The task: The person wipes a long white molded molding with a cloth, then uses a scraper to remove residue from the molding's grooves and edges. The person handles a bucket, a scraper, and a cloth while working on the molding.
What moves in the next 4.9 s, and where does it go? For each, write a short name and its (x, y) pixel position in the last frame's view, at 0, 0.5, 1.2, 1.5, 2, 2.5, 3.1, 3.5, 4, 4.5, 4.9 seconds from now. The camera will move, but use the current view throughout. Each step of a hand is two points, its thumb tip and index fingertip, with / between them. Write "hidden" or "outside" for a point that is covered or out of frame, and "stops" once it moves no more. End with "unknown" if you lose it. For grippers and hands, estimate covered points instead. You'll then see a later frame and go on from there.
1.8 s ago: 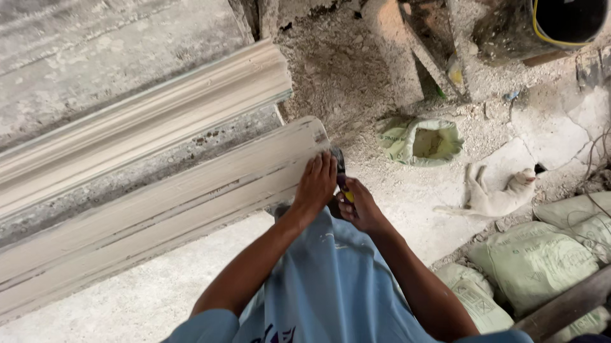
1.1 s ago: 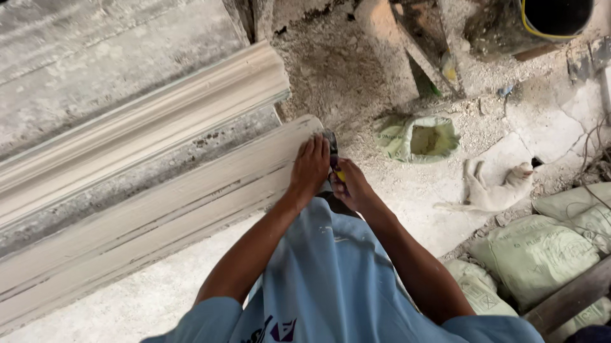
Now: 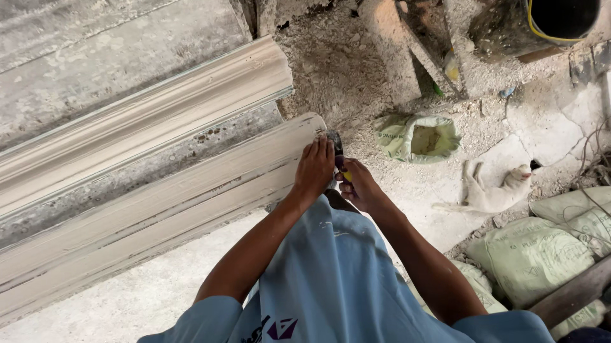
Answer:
metal scraper with purple and yellow handle: (340, 158) (332, 153) (315, 148) (321, 153) (337, 150) (318, 158) (325, 159) (332, 155) (312, 151) (325, 139) (292, 154)
left hand: (331, 166)/(331, 148) (324, 153)/(323, 134) (310, 168)/(320, 149) (304, 172)/(324, 155) (328, 163)/(334, 154) (300, 175)/(320, 161) (303, 177)/(326, 161) (315, 171)/(333, 156) (299, 169)/(317, 152) (307, 154)/(326, 143) (271, 173)/(292, 160)
right hand: (347, 167)/(342, 169) (338, 154)/(334, 162) (355, 172)/(347, 170) (345, 162)/(343, 154) (345, 162)/(341, 155) (343, 160)/(341, 154) (343, 160)/(341, 155) (345, 162)/(344, 155) (349, 163)/(347, 157) (351, 161)/(350, 154) (354, 161)/(353, 155)

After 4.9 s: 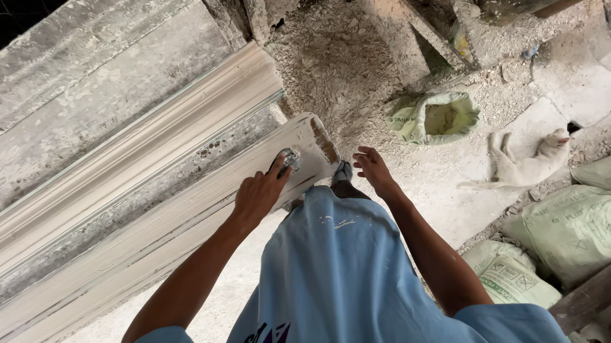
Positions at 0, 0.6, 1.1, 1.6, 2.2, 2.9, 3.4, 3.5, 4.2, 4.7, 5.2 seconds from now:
metal scraper with purple and yellow handle: (285, 163) (285, 169) (299, 161) (286, 161) (296, 170) (315, 160) (296, 154) (285, 154) (290, 155) (289, 166) (286, 170)
left hand: (267, 186)/(287, 169) (274, 187)/(291, 172) (281, 181)/(298, 167) (266, 177)/(288, 163) (282, 184)/(300, 173) (299, 182)/(314, 164) (286, 173)/(300, 157) (277, 176)/(290, 159) (288, 173)/(295, 151) (290, 194)/(291, 170) (290, 182)/(287, 165)
right hand: (359, 157)/(359, 150) (361, 155)/(361, 149) (369, 156)/(369, 150) (374, 155)/(373, 147) (370, 159)/(369, 152) (352, 168)/(351, 161) (343, 170)/(342, 158) (340, 172)/(339, 159) (330, 179)/(325, 167) (329, 178)/(322, 171) (333, 175)/(328, 168)

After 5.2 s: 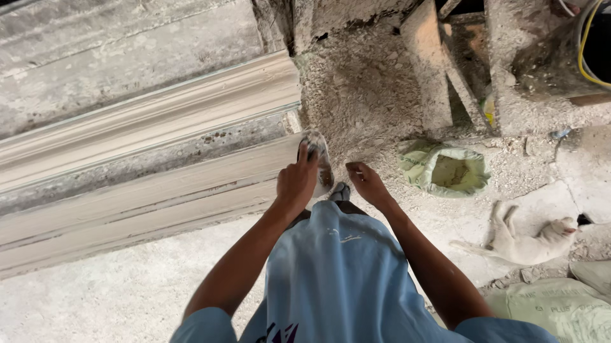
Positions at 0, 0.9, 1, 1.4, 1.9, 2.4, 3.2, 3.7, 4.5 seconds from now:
metal scraper with purple and yellow handle: (310, 152) (343, 143) (341, 142) (337, 135) (331, 130) (328, 118) (327, 107) (325, 101) (320, 103)
left hand: (310, 164)/(312, 147) (341, 153)/(341, 140) (338, 151)/(341, 143) (277, 140)/(263, 125) (279, 137)/(265, 127) stops
right hand: (350, 172)/(346, 164) (351, 159)/(346, 142) (348, 155)/(341, 137) (333, 139)/(333, 135) (329, 134)/(330, 129) (328, 124)/(328, 122) (330, 107)/(329, 114) (326, 103)/(328, 112) (322, 105)/(322, 113)

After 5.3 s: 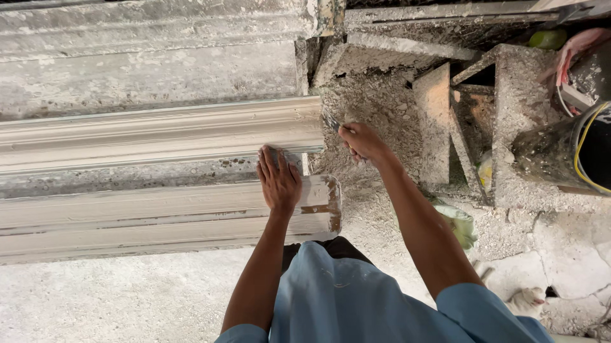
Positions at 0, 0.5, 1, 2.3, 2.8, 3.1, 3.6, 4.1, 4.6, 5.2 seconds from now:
metal scraper with purple and yellow handle: (339, 127) (343, 129) (343, 125) (334, 116) (314, 93) (292, 71) (321, 33) (322, 25) outside (269, 194)
left hand: (291, 164)/(277, 150) (290, 164)/(276, 150) (288, 164)/(274, 152) (290, 167)/(275, 151) (308, 103)/(313, 115) (287, 68)/(272, 84) (297, 58)/(314, 44) (298, 25)/(310, 28) (234, 0)/outside (253, 211)/(247, 204)
right hand: (344, 132)/(342, 137) (342, 131)/(340, 136) (341, 129)/(337, 135) (335, 121)/(332, 126) (321, 139)/(326, 124) (339, 171)/(346, 161) (314, 180)/(321, 172) (316, 177)/(322, 169) (323, 200)/(331, 191) (282, 239)/(280, 230)

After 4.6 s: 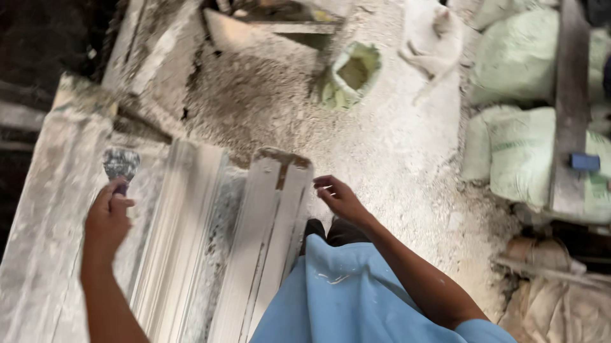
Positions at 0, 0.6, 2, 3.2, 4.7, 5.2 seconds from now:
metal scraper with purple and yellow handle: (119, 176) (291, 238) outside outside outside outside
left hand: (118, 199)/(121, 185) (301, 259)/(293, 262) outside outside outside outside
right hand: (318, 192)/(314, 182) (340, 243)/(332, 242) outside outside outside outside

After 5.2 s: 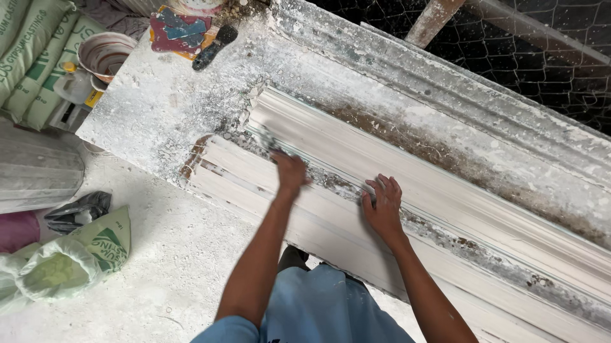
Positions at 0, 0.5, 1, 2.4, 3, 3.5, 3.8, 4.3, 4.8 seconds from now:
metal scraper with purple and yellow handle: (271, 149) (280, 153) (285, 148) (290, 135) (310, 142) (322, 147) (358, 163) (384, 180) (382, 174)
left hand: (291, 154)/(268, 151) (306, 170)/(281, 164) (303, 156)/(275, 153) (269, 142)/(275, 142) (286, 147)/(294, 145) (302, 153)/(307, 152) (337, 170)/(342, 167) (364, 186)/(366, 183) (361, 180)/(365, 178)
right hand: (364, 194)/(368, 181) (365, 202)/(370, 190) (365, 201)/(370, 189) (399, 220)/(407, 211) (396, 216)/(401, 209) (395, 215)/(401, 207) (394, 215)/(401, 207) (395, 219)/(403, 210) (409, 230)/(416, 222)

